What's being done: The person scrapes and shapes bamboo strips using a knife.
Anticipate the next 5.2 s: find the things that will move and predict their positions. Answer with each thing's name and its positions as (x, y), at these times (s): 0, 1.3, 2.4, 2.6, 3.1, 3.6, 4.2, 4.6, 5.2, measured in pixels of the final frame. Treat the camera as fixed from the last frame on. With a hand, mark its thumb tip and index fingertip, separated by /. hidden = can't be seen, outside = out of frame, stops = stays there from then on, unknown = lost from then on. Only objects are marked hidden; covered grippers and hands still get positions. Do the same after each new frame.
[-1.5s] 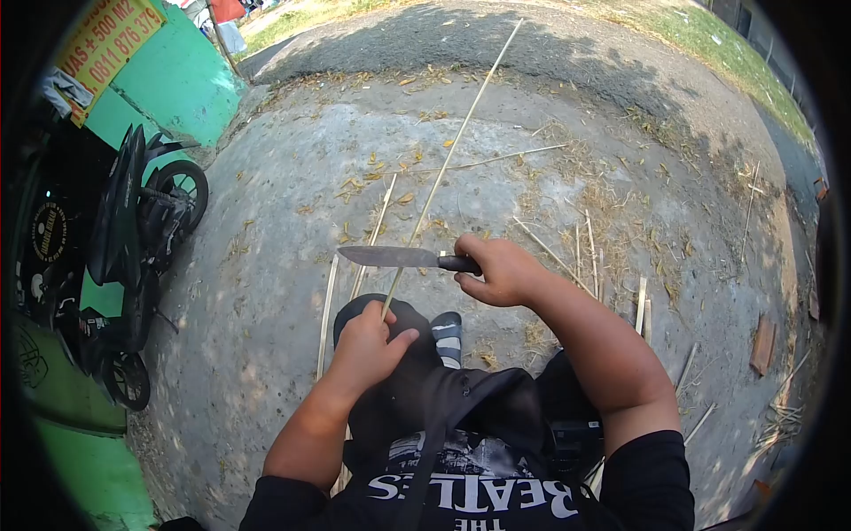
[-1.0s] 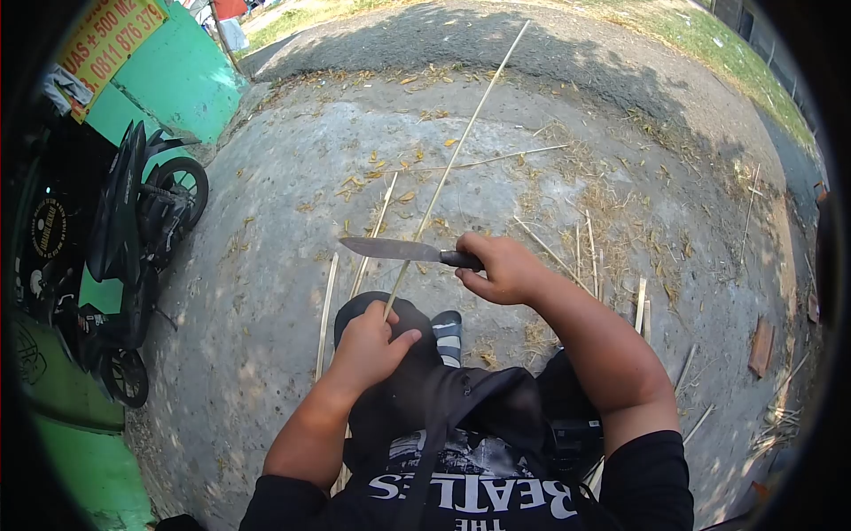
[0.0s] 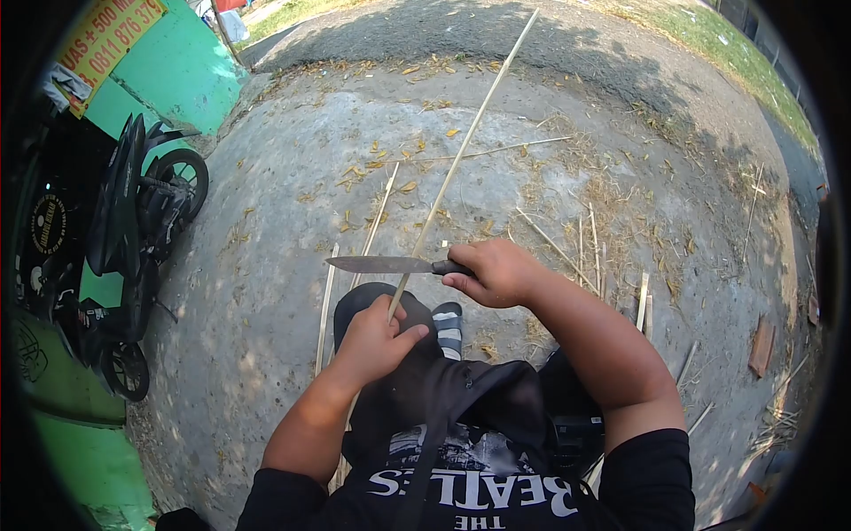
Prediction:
knife with a dark handle: (399, 265) (397, 266) (407, 258) (393, 271) (389, 277) (403, 260) (416, 231) (393, 278) (399, 262)
long pale bamboo strip: (447, 181) (440, 189) (452, 192) (446, 194) (420, 205) (428, 211) (425, 219) (411, 239) (409, 240)
left hand: (423, 329)/(396, 320) (426, 326)/(399, 316) (423, 341)/(397, 331) (424, 331)/(397, 321) (404, 335)/(381, 329) (404, 352)/(381, 342) (394, 357)/(371, 360) (377, 357)/(378, 372) (362, 341)/(380, 368)
right hand: (447, 283)/(464, 268) (440, 283)/(459, 265) (451, 276)/(472, 262) (437, 284)/(459, 268) (436, 286)/(460, 271) (444, 281)/(467, 269) (453, 258)/(475, 252) (441, 293)/(459, 276) (449, 279)/(471, 262)

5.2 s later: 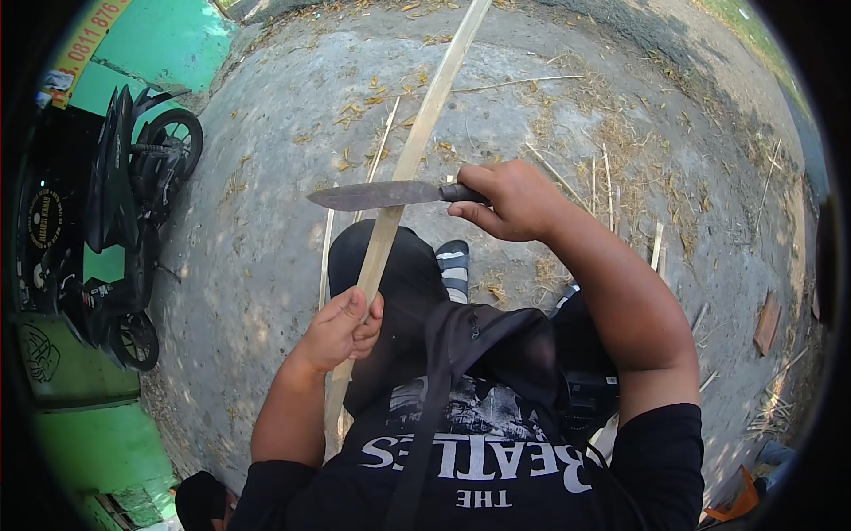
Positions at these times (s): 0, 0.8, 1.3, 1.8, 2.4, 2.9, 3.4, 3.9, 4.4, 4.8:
knife with a dark handle: (395, 194) (506, 74) (473, 86) (428, 140) (390, 211) (384, 218) (386, 218) (402, 193) (427, 133) (439, 126)
long pale bamboo strip: (406, 169) (444, 189) (443, 183) (406, 172) (397, 175) (394, 181) (394, 182) (405, 178) (411, 179) (413, 172)
left hand: (355, 285)/(376, 315) (398, 318)/(403, 315) (427, 280)/(407, 259) (391, 248)/(390, 256) (400, 248)/(387, 252) (395, 238)/(389, 240) (397, 237)/(387, 250) (398, 243)/(383, 260) stops
right hand: (453, 212)/(478, 194) (465, 156)/(482, 147) (451, 177)/(472, 170) (465, 188)/(487, 179) (442, 227)/(464, 206) (430, 235)/(456, 217) (433, 231)/(462, 218) (448, 210)/(472, 197) (467, 163)/(487, 167) (473, 167)/(493, 168)

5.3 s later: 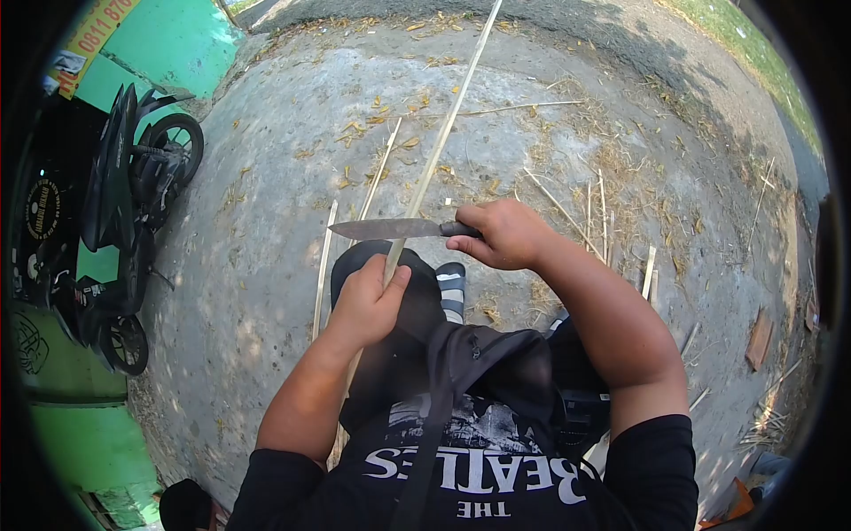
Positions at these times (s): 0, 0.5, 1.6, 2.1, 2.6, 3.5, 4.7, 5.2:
knife with a dark handle: (404, 228) (396, 234) (413, 208) (409, 222) (403, 231) (398, 236) (392, 232) (423, 201)
right hand: (450, 247)/(472, 229) (442, 251)/(464, 234) (452, 232)/(476, 225) (449, 239)/(471, 227) (449, 245)/(473, 233) (440, 255)/(460, 237) (436, 251)/(461, 237) (461, 221)/(485, 213)

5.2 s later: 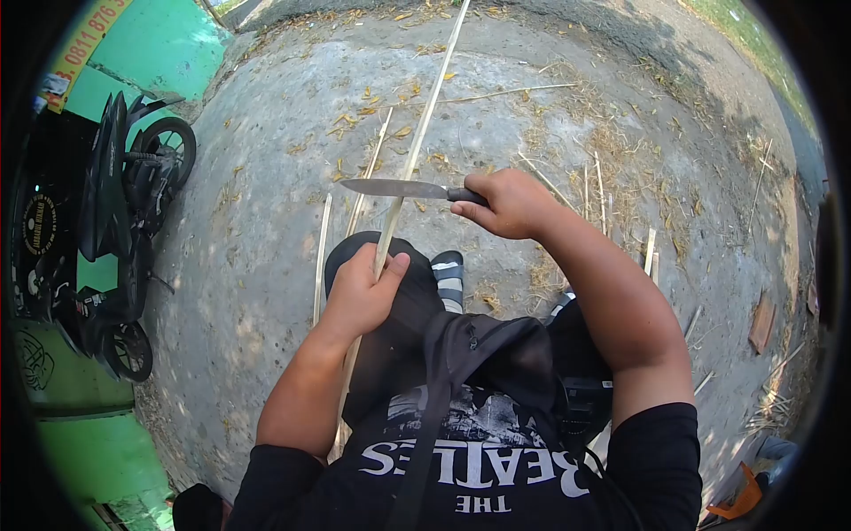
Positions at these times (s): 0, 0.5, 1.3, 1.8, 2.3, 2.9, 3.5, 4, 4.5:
knife with a dark handle: (414, 190) (434, 149) (387, 219) (379, 229) (387, 214) (398, 198) (405, 204) (403, 209) (392, 218)
left hand: (403, 254)/(385, 269) (391, 246)/(381, 271) (408, 261)/(387, 271) (420, 285)/(391, 271) (422, 275)/(396, 267) (415, 276)/(391, 269) (421, 278)/(398, 271) stops
right hand: (453, 209)/(478, 199) (469, 185)/(487, 182) (432, 234)/(454, 219) (429, 242)/(450, 223) (436, 232)/(459, 216) (439, 225)/(466, 209) (464, 211)/(470, 203) (464, 209)/(470, 203) (464, 217)/(466, 210)

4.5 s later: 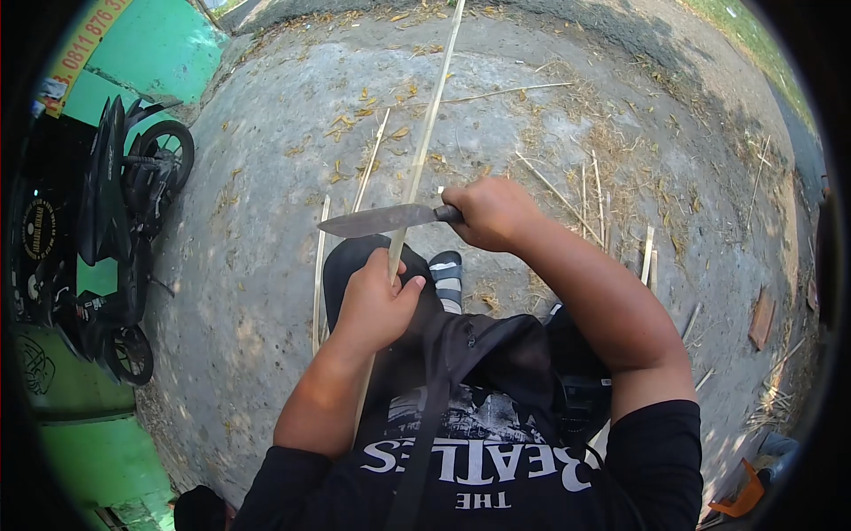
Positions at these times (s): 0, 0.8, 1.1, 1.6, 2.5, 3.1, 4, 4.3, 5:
knife with a dark handle: (390, 219) (405, 207) (410, 196) (407, 206) (412, 196) (410, 201) (412, 196) (410, 215) (401, 214)
long pale bamboo strip: (414, 182) (421, 179) (418, 174) (415, 176) (426, 166) (429, 158) (425, 160) (436, 159) (416, 165)
left hand: (421, 279)/(397, 272) (423, 278)/(400, 271) (423, 279)/(398, 274) (421, 278)/(396, 272) (425, 278)/(401, 272) (427, 281)/(400, 271) (413, 270)/(389, 273) (420, 266)/(397, 269) (404, 265)/(384, 269)
right hand: (461, 217)/(463, 211) (465, 211)/(471, 203) (469, 205)/(473, 200) (473, 209)/(474, 203) (476, 203)/(479, 197) (470, 204)/(475, 194) (473, 207)/(477, 197) (474, 215)/(476, 207) (467, 216)/(468, 212)

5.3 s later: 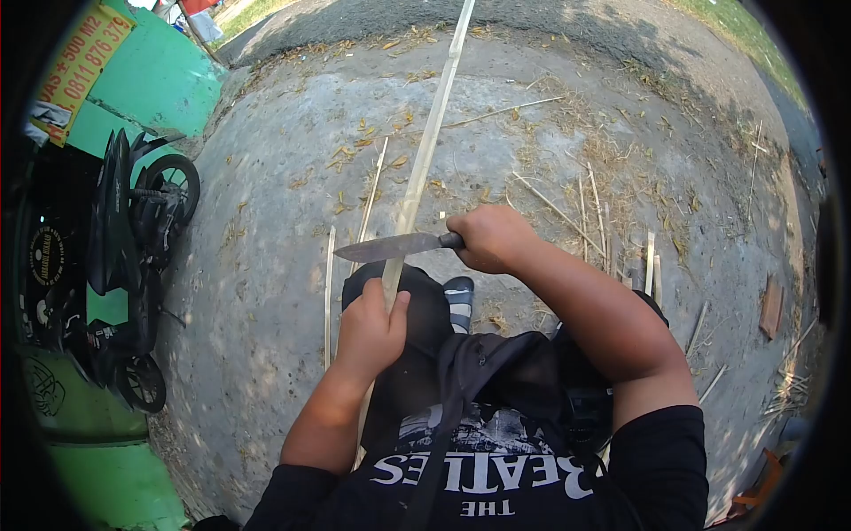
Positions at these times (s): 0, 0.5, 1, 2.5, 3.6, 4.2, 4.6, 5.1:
knife with a dark handle: (399, 246) (421, 200) (500, 135) (411, 253) (408, 241) (411, 240) (419, 237) (439, 205)
long pale bamboo strip: (411, 200) (414, 220) (427, 245) (432, 212) (411, 220) (422, 222) (431, 218) (417, 223)
left hand: (406, 295)/(387, 299) (405, 301)/(388, 304) (412, 303)/(393, 302) (364, 379)/(352, 390) (355, 365)/(339, 376) (362, 364)/(349, 380) (364, 371)/(349, 385) (362, 375)/(347, 389)
right hand: (465, 246)/(465, 240) (475, 217)/(478, 212) (476, 168)/(473, 168) (461, 252)/(478, 237) (470, 246)/(468, 240) (472, 242)/(473, 238) (476, 241)/(474, 237) (488, 221)/(490, 220)

